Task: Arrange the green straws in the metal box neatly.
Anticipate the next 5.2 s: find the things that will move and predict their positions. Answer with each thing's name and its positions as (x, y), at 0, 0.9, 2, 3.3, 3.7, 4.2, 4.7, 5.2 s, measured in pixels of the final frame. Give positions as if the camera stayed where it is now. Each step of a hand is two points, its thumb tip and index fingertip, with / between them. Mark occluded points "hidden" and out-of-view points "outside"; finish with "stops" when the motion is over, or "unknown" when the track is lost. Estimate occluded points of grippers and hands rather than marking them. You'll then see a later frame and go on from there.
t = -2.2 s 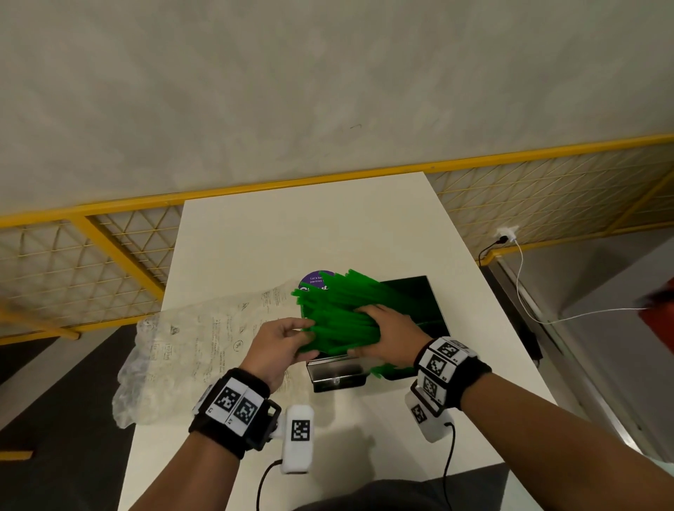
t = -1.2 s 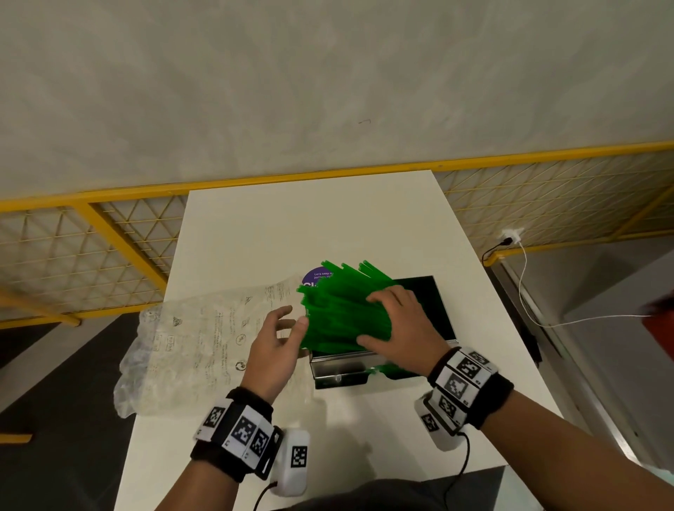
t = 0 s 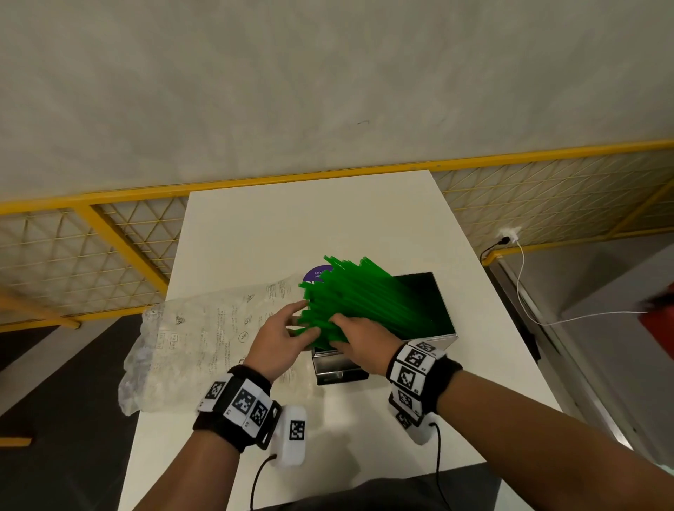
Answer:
large bundle of green straws: (358, 302) (362, 300) (345, 308) (347, 305) (354, 303) (367, 305) (366, 295) (365, 296)
left hand: (316, 329)/(310, 298) (311, 329)/(312, 318) (300, 302)/(291, 281) (310, 309)/(303, 301) (349, 363)/(357, 338) (357, 355)/(353, 325) (360, 346)/(352, 322) (349, 346)/(347, 322)
right hand: (330, 342)/(330, 326) (332, 349)/(334, 320) (352, 332)/(368, 274) (359, 336)/(345, 287) (363, 344)/(369, 279) (374, 357)/(383, 339) (363, 361)/(367, 344) (371, 363)/(369, 347)

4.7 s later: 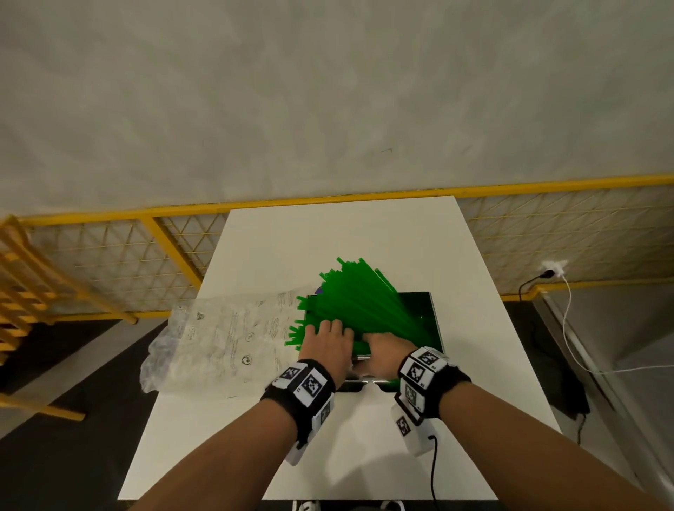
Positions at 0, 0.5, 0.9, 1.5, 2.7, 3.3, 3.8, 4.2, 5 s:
small bunch of green straws: hidden hidden hidden hidden hidden (256, 322) (294, 317) (351, 338) hidden
left hand: (346, 354)/(343, 332) (337, 354)/(339, 332) (358, 359)/(344, 324) (350, 335)/(355, 318) (300, 337)/(298, 327) (214, 309)/(219, 307) (255, 305)/(259, 304) (329, 317)/(326, 321) (307, 356)/(307, 335)
right hand: (348, 370)/(357, 356) (355, 372)/(358, 358) (356, 360)/(358, 346) (373, 341)/(368, 334) (339, 342)/(337, 327) (339, 341)/(338, 327) (392, 291)/(388, 280) (363, 352)/(363, 328) (366, 343)/(364, 332)

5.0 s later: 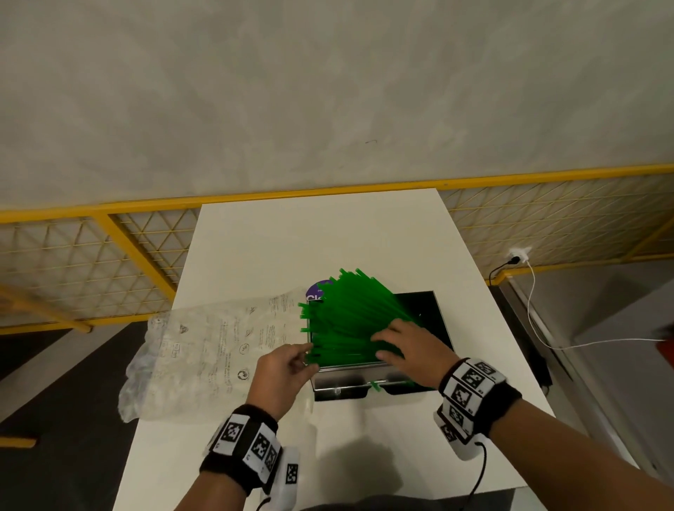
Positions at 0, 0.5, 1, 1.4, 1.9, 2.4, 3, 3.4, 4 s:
small bunch of green straws: hidden hidden (314, 340) (280, 301) hidden hidden hidden hidden hidden
left hand: (315, 368)/(313, 345) (314, 351)/(313, 352) (252, 327)/(255, 324) (178, 299)/(179, 289) (328, 344)/(328, 342) (304, 309)/(291, 287) (310, 315)/(312, 311) (317, 337)/(313, 308) (314, 324)/(313, 317)
right hand: (376, 350)/(370, 337) (366, 358)/(359, 350) (369, 361)/(362, 337) (384, 348)/(378, 322) (394, 343)/(387, 328) (377, 326)/(391, 286) (362, 344)/(372, 299) stops

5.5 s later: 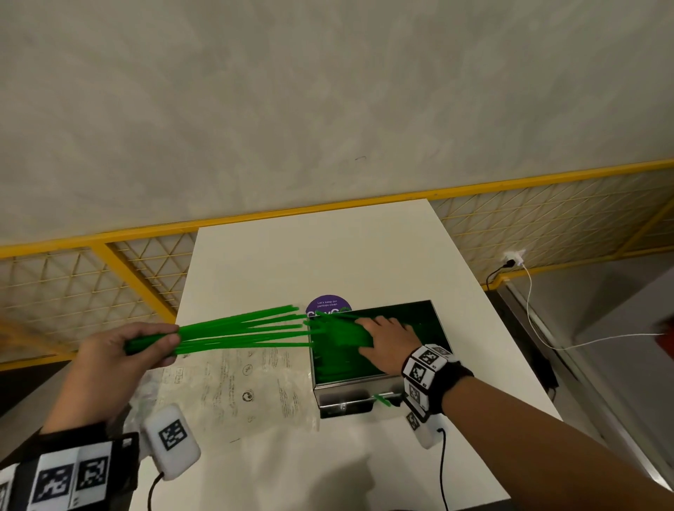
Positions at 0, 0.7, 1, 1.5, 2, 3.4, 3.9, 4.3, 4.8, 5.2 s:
large bundle of green straws: (356, 343) (377, 344) (374, 338) (363, 340) (364, 340) (363, 340) (370, 342) stops
left hand: (174, 342)/(179, 331) (337, 335)/(337, 324) (356, 339)/(351, 320) (337, 369)/(336, 335) (353, 362)/(351, 320) (342, 354)/(334, 312) (353, 361)/(317, 315) (334, 353)/(306, 325) (330, 357)/(318, 319) (357, 368)/(357, 346)
right hand: (357, 346)/(357, 319) (433, 342)/(424, 306) (382, 358)/(377, 332) (376, 361)/(369, 324) (376, 361)/(369, 320) (390, 353)/(378, 321) (387, 356)/(375, 327) (384, 355)/(374, 326) (360, 360)/(349, 335) (375, 383)/(377, 353)

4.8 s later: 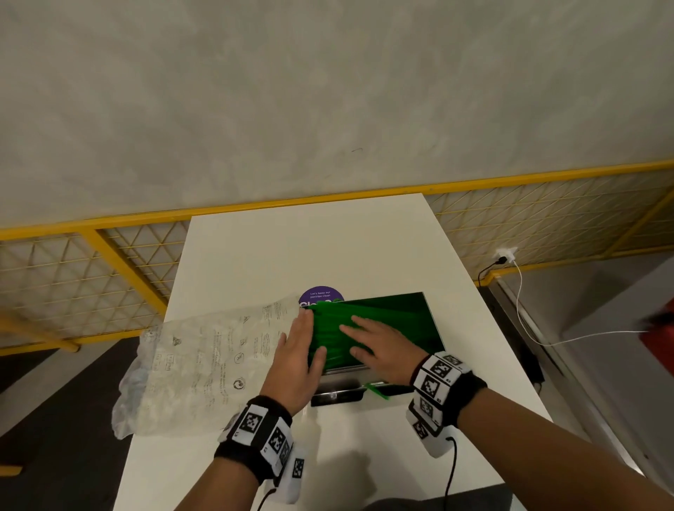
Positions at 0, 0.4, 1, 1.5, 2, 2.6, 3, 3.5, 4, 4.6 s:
left hand: (321, 345)/(311, 308) (348, 357)/(349, 335) (324, 351)/(338, 336) (355, 363)/(344, 342) (348, 339)/(355, 293) (333, 356)/(335, 323) (334, 346)/(331, 321) (333, 356)/(335, 339) (334, 358)/(335, 329) (331, 354)/(334, 347)
right hand: (352, 349)/(342, 325) (366, 372)/(368, 343) (348, 374)/(363, 368) (367, 350)/(366, 328) (381, 350)/(384, 318) (390, 355)/(383, 330) (392, 360)/(378, 307) (395, 353)/(383, 321) (399, 351)/(386, 331) (395, 356)/(376, 322)

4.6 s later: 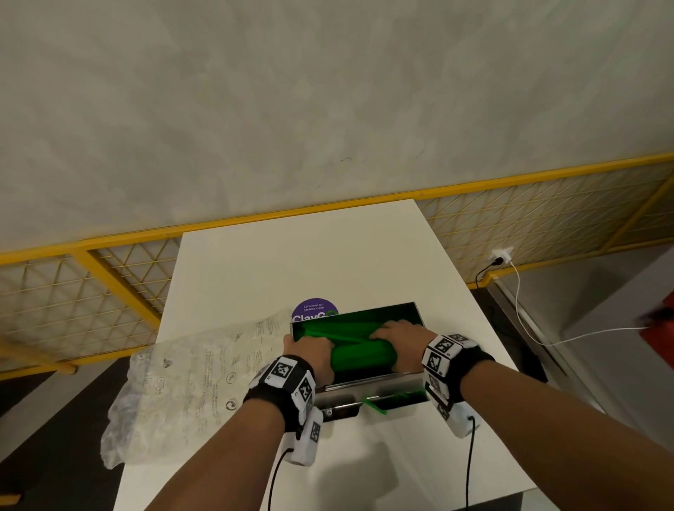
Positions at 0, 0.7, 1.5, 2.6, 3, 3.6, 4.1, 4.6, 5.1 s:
large bundle of green straws: (358, 346) (356, 348) (353, 346) (351, 347) (351, 345) (348, 338) (344, 341) (349, 342) (352, 340)
left hand: (323, 370)/(326, 362) (331, 336)/(289, 296) (324, 343)/(327, 322) (332, 362)/(323, 337) (328, 365)/(324, 346) (315, 349)/(321, 322) (303, 352)/(306, 308) (305, 352)/(302, 326) (311, 342)/(316, 319)
right hand: (388, 369)/(368, 335) (399, 357)/(379, 332) (369, 359)/(363, 327) (362, 356)/(367, 343) (366, 361)/(372, 354) (366, 348)/(359, 319) (368, 345)/(361, 322) (372, 341)/(371, 323) (375, 342)/(372, 314)

